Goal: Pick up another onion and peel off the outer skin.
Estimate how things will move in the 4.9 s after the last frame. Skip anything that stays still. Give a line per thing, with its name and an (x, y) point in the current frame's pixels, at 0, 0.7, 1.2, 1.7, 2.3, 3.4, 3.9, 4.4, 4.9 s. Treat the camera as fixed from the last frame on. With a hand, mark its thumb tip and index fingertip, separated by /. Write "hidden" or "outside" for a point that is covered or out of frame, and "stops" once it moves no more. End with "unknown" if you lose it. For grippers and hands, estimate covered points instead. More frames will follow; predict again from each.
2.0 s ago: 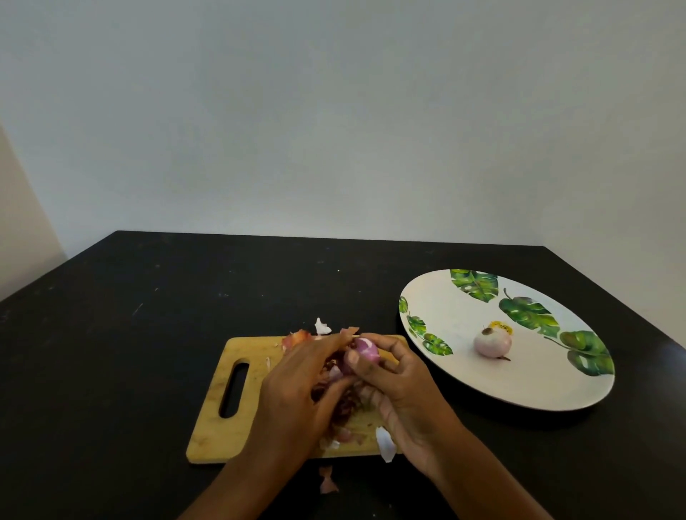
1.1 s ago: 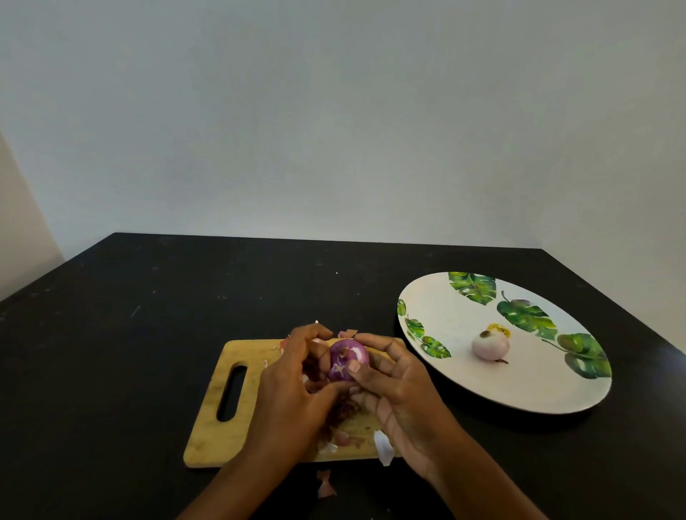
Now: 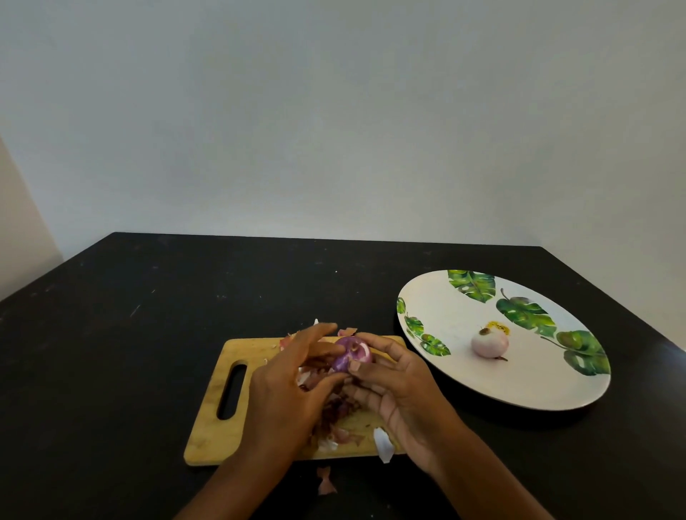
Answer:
purple onion: (349, 355) (349, 357) (352, 358) (371, 342) (350, 359) (351, 356) (355, 360) (356, 359) (350, 363)
left hand: (348, 373)/(339, 316) (344, 366)/(329, 369) (338, 372)/(350, 367) (349, 374)/(358, 340) (343, 378)/(351, 341) (327, 344)/(330, 333) (346, 376)/(351, 350) (344, 373)/(355, 354) (338, 358)/(346, 338)
right hand: (344, 365)/(347, 338) (346, 363)/(340, 343) (345, 357)/(332, 353) (378, 332)/(367, 337) (347, 353)/(342, 343) (351, 353)/(340, 337) (343, 372)/(344, 339) (345, 365)/(337, 350) (352, 350)/(334, 360)

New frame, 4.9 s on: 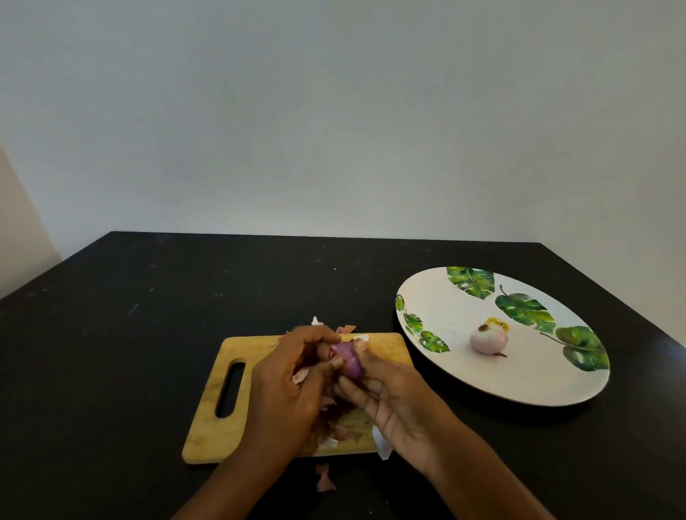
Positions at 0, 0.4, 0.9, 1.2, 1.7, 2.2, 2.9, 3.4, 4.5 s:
purple onion: (347, 359) (357, 354) (347, 356) (348, 359) (345, 356) (356, 346) (354, 354) stops
left hand: (336, 354)/(344, 334) (330, 339)/(325, 335) (350, 367)/(342, 327) (354, 369)/(354, 334) (347, 356)/(333, 330) (307, 333)/(313, 329) (327, 344)/(323, 338) (320, 341)/(323, 321) (338, 359)/(349, 353)
right hand: (349, 346)/(332, 357) (360, 336)/(347, 350) (351, 343)/(336, 355) (351, 346)/(334, 359) (353, 338)/(331, 349) (369, 326)/(343, 346) (352, 339)/(342, 340) (354, 339)/(345, 343) (352, 337)/(335, 349)

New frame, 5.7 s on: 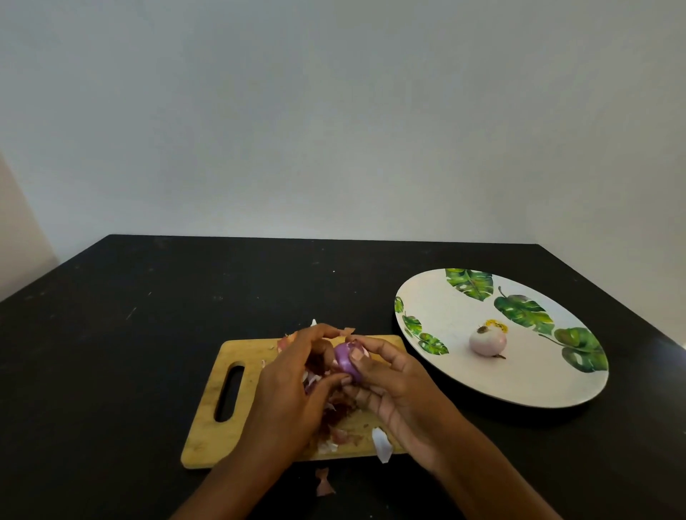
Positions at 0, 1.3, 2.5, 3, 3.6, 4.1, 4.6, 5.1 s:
left hand: (348, 369)/(347, 340) (347, 373)/(344, 349) (324, 349)/(323, 323) (320, 346)/(288, 285) (339, 369)/(348, 332) (339, 372)/(345, 340) (322, 347)/(324, 336) (336, 345)/(331, 328)
right hand: (347, 352)/(341, 338) (346, 358)/(347, 339) (356, 340)/(344, 335) (351, 348)/(347, 337) (342, 361)/(341, 338) (340, 366)/(340, 344) (364, 339)/(343, 343) (354, 344)/(342, 348)

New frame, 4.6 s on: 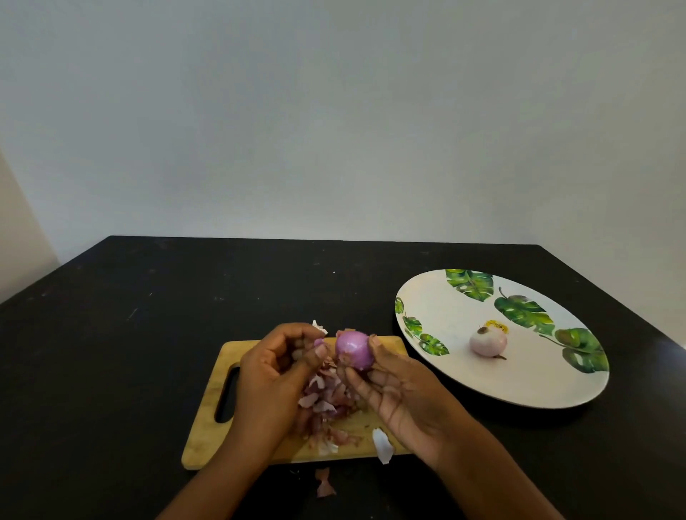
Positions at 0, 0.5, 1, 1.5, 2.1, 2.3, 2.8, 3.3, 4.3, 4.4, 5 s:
purple onion: (355, 351) (360, 358) (347, 369) (355, 356) (357, 347) (354, 351) (347, 364) (336, 366) (344, 359) (343, 360) (336, 374)
left hand: (323, 348)/(325, 337) (336, 346)/(331, 329) (344, 374)/(354, 339) (339, 363)/(349, 351) (322, 341)/(321, 331) (354, 367)/(344, 329) (334, 355)/(340, 340) (318, 344)/(312, 324) (338, 361)/(334, 328) (344, 364)/(330, 317) (337, 387)/(327, 326)
right hand: (364, 340)/(344, 344) (355, 344)/(343, 348) (345, 355)/(335, 352) (359, 345)/(340, 347) (368, 330)/(350, 341) (361, 337)/(339, 346) (354, 339)/(326, 359) (346, 354)/(326, 356) (351, 353)/(336, 340) (349, 355)/(336, 339) (339, 372)/(327, 354)

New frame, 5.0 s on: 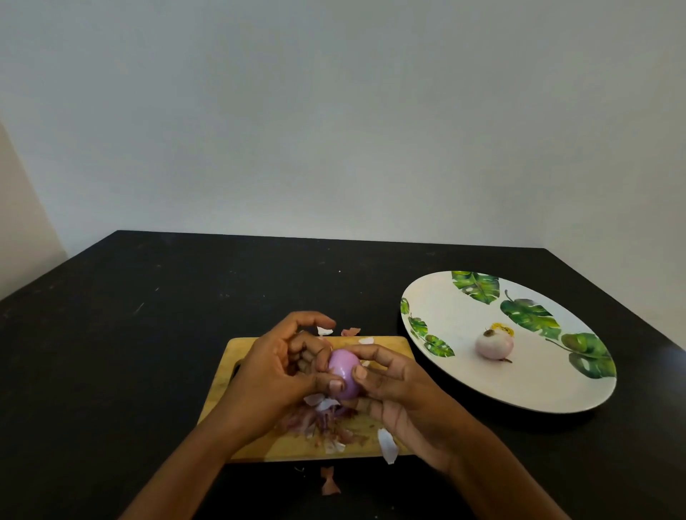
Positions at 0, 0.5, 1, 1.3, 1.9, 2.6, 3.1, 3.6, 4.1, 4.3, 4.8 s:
purple onion: (343, 373) (350, 353) (348, 358) (347, 358) (361, 340) (351, 353) (348, 354) (349, 351) (344, 357) (343, 356) (352, 352)
left hand: (343, 386)/(335, 324) (320, 346)/(313, 308) (332, 361)/(331, 332) (325, 353)/(334, 334) (327, 342)/(327, 333) (325, 351)/(332, 335) (314, 344)/(312, 344) (325, 344)/(329, 319) (334, 360)/(329, 338) (331, 359)/(329, 326) (312, 341)/(301, 332)
right hand: (346, 371)/(334, 352) (353, 361)/(347, 332) (346, 369)/(345, 336) (346, 369)/(346, 336) (375, 341)/(354, 331) (359, 346)/(343, 342) (360, 346)/(338, 341) (356, 352)/(347, 334) (351, 358)/(340, 339) (349, 355)/(340, 338) (362, 341)/(347, 343)

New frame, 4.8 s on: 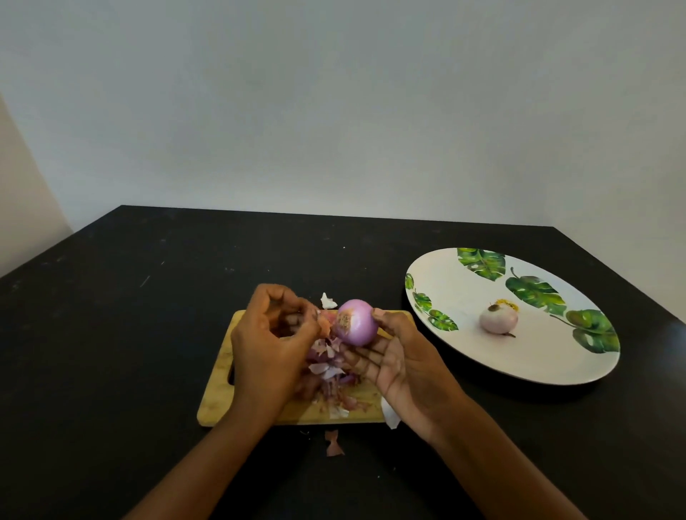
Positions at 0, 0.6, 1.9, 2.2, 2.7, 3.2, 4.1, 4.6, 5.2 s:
purple onion: (356, 323) (355, 326) (352, 324) (351, 333) (360, 315) (357, 319) (365, 312) (351, 331) (366, 310)
left hand: (317, 312)/(305, 302) (350, 331)/(333, 283) (344, 336)/(329, 284) (344, 349)/(335, 303) (350, 332)/(329, 288) (340, 331)/(331, 305) (334, 315)/(318, 268) (337, 338)/(340, 311) (312, 309)/(317, 278)
right hand: (366, 312)/(351, 315) (362, 317)/(352, 313) (363, 320)/(348, 307) (359, 325)/(340, 315) (370, 313)/(356, 302) (364, 324)/(356, 302) (374, 316)/(367, 297) (358, 334)/(347, 308) (381, 308)/(359, 299)

